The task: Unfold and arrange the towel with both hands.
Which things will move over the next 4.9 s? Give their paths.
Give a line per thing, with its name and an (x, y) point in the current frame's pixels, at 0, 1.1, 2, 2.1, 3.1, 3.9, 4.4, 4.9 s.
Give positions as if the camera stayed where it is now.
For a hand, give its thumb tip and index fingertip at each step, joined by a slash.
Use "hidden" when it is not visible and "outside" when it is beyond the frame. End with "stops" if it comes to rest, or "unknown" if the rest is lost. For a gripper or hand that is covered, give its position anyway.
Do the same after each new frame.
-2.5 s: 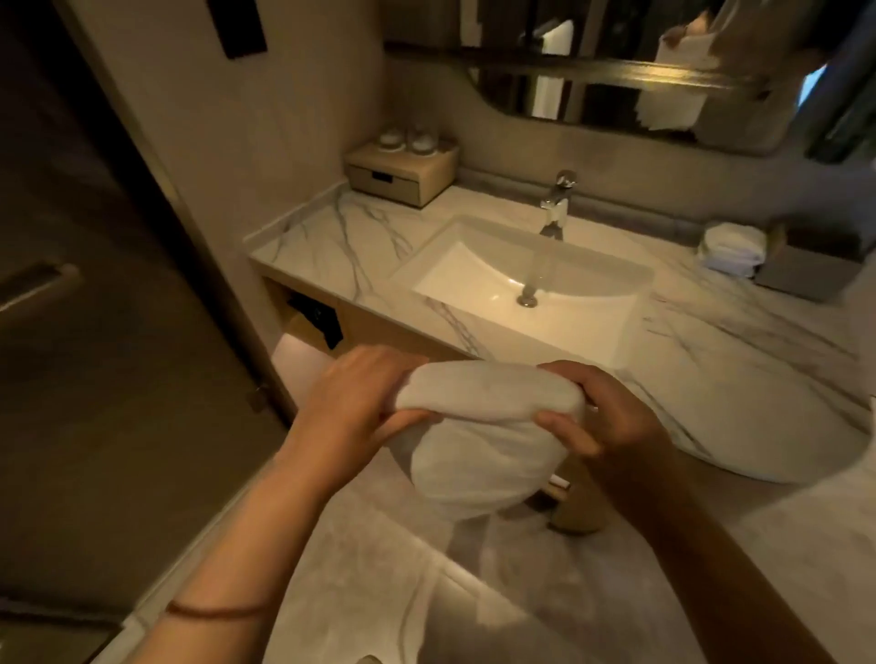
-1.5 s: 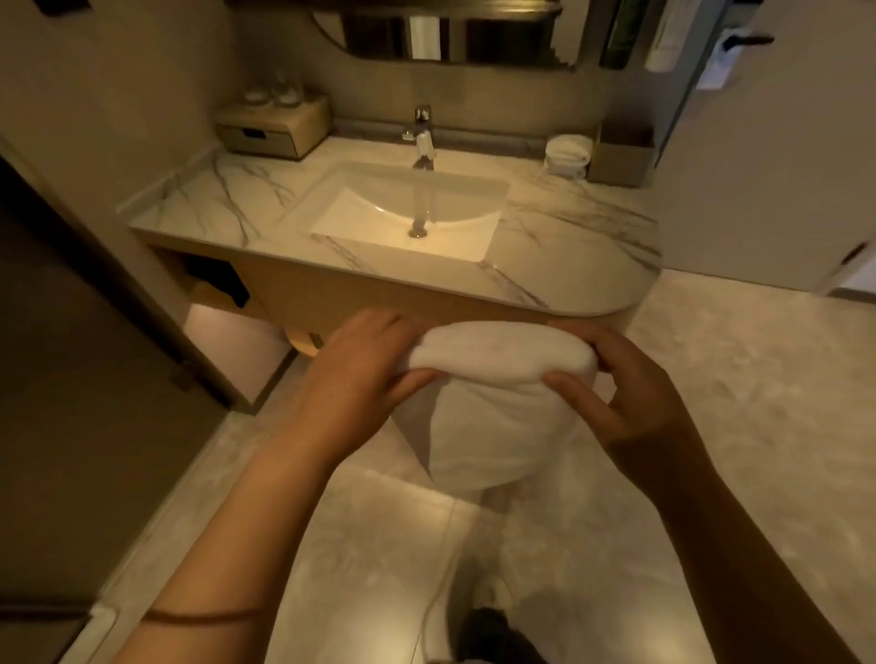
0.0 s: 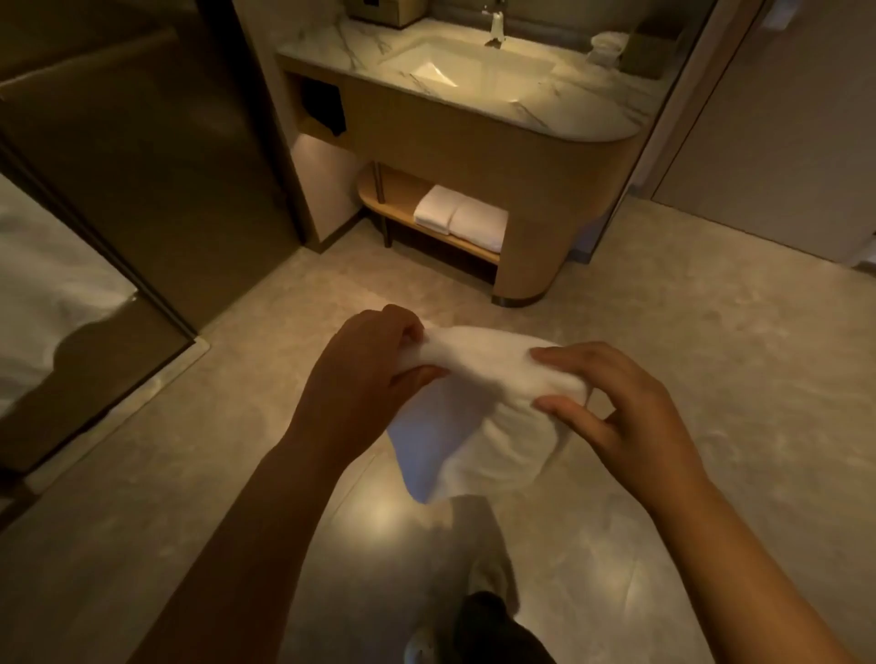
white towel: (482, 411) (545, 482) (483, 450) (478, 455) (459, 414) (455, 488) (446, 534) (474, 527)
left hand: (442, 364)/(421, 339) (543, 380)/(539, 353) (450, 343)/(442, 313) (462, 331)/(450, 295) (395, 337)/(395, 308) (443, 342)/(430, 314) (424, 384)/(421, 345) (418, 390)/(424, 357)
right hand: (535, 397)/(532, 351) (569, 419)/(554, 378) (511, 318)/(511, 281) (497, 312)/(503, 278) (510, 332)/(490, 265) (456, 383)/(446, 349) (421, 497)/(429, 348) (472, 422)/(434, 355)

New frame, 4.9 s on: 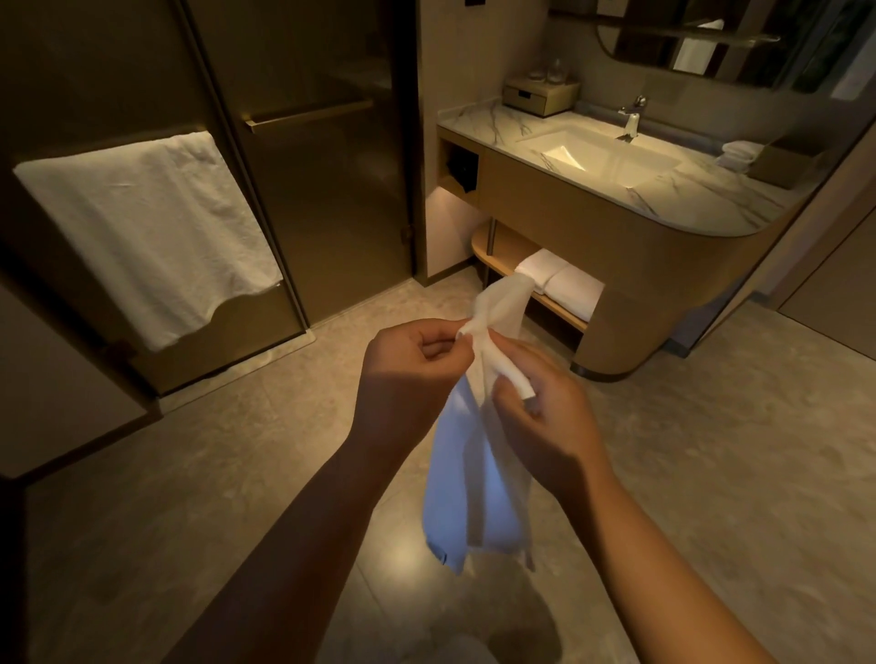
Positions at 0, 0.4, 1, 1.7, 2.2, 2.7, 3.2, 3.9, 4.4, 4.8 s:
white towel: (476, 445) (475, 459) (485, 410) (438, 450) (452, 419) (504, 369) (509, 364) (442, 439) (438, 428) (435, 408)
left hand: (465, 339)/(475, 322) (419, 324)/(437, 309) (406, 295)/(421, 288) (473, 316)/(477, 313) (454, 314)/(453, 308) (480, 336)/(468, 342) (470, 319)/(462, 315) (467, 338)/(460, 333) (450, 345)/(449, 335) (426, 336)/(432, 320)
right hand: (493, 368)/(482, 326) (536, 364)/(519, 335) (614, 380)/(607, 349) (480, 329)/(472, 321) (469, 292)/(464, 290) (561, 221)/(562, 210) (613, 254)/(623, 228) (472, 334)/(452, 313) (468, 339)/(447, 327) (487, 313)/(465, 307)

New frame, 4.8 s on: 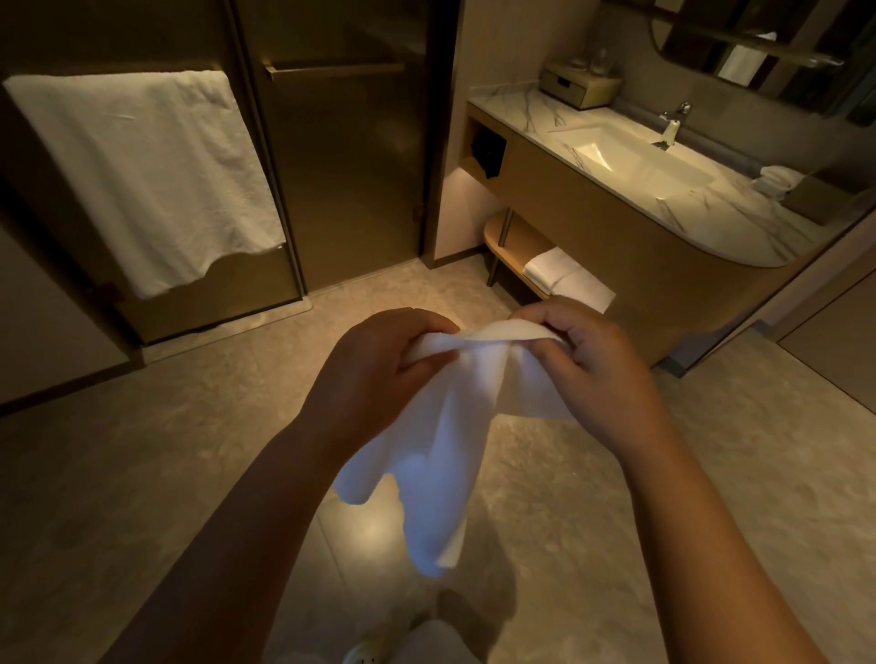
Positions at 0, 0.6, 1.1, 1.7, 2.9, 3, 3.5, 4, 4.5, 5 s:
white towel: (449, 431) (521, 417) (505, 439) (448, 466) (476, 432) (485, 432) (486, 443) (425, 485) (475, 483) (457, 486)
left hand: (448, 347)/(458, 330) (448, 372)/(449, 368) (471, 367)/(476, 347) (454, 369)/(457, 344) (422, 360)/(422, 325) (424, 363)/(422, 350) (459, 342)/(463, 336) (465, 362)/(467, 356) (497, 391)/(499, 387) (483, 385)/(491, 382)
right hand: (522, 332)/(499, 322) (645, 304)/(628, 281) (571, 390)/(551, 330) (472, 367)/(462, 356) (530, 341)/(521, 319) (542, 341)/(535, 317) (552, 354)/(566, 327) (491, 325)/(479, 352) (514, 342)/(506, 340) (541, 348)/(535, 335)

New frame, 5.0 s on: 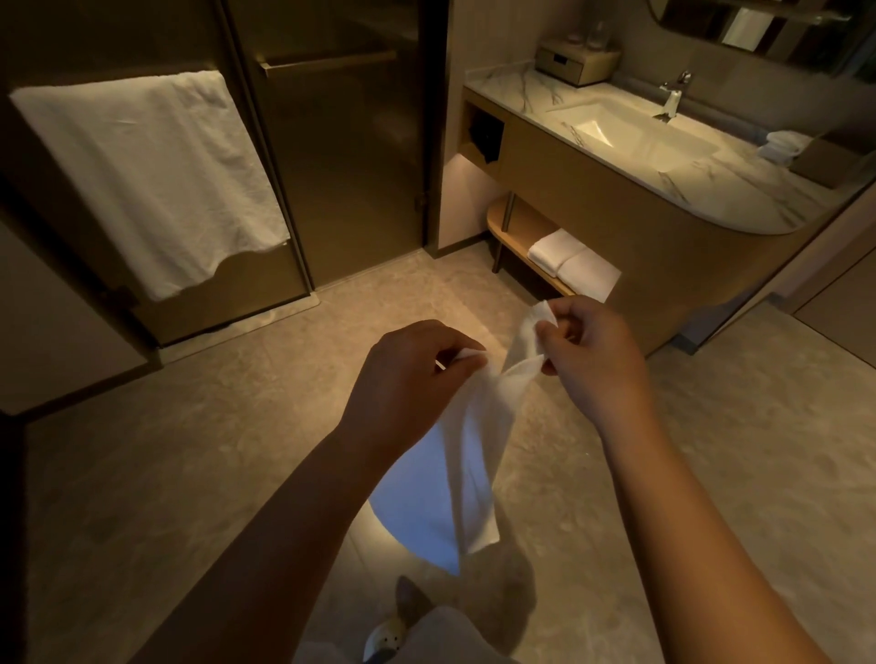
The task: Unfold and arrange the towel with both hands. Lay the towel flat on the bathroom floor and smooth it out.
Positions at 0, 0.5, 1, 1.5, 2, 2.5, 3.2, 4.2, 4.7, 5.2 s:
white towel: (458, 452) (503, 421) (529, 440) (549, 419) (510, 359) (478, 258) (500, 212) (430, 160) (423, 156) (397, 176)
left hand: (479, 353)/(487, 351) (424, 324)/(430, 325) (420, 332)/(428, 336) (378, 327)/(382, 333) (414, 264)/(419, 269) (408, 224)/(410, 228) (438, 169)/(439, 172) (380, 147)/(382, 148) (368, 149)/(369, 153) (353, 168)/(354, 170)
right hand: (536, 317)/(529, 305) (614, 321)/(613, 319) (665, 339)/(661, 329) (712, 329)/(707, 323) (624, 267)/(621, 269) (562, 226)/(560, 227) (545, 164)/(543, 168) (461, 136)/(460, 139) (449, 131)/(441, 133) (424, 151)/(420, 156)

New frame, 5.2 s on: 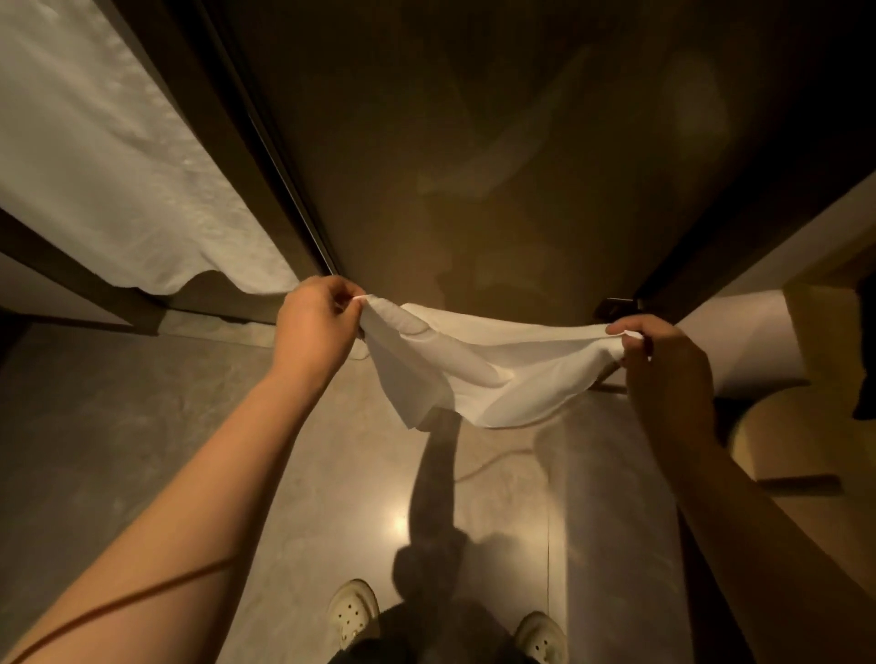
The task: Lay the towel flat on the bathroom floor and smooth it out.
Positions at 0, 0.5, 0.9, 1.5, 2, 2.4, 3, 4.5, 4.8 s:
white towel: (479, 372) (457, 425) (450, 432) (453, 442) (449, 431) (449, 431) (453, 450) (459, 463) (455, 468)
left hand: (361, 294)/(366, 297) (404, 405)/(406, 407) (412, 434)/(414, 433) (424, 477)/(418, 473) (413, 428)/(414, 415) (419, 427)/(414, 426) (438, 466)/(438, 453) (435, 493)/(441, 453) (424, 499)/(427, 458)
right hand: (630, 328)/(610, 327) (525, 415)/(514, 416) (500, 446)/(494, 449) (490, 494)/(492, 491) (471, 453)/(475, 441) (477, 448)/(479, 446) (512, 461)/(510, 460) (505, 487)/(503, 450) (510, 496)/(507, 458)

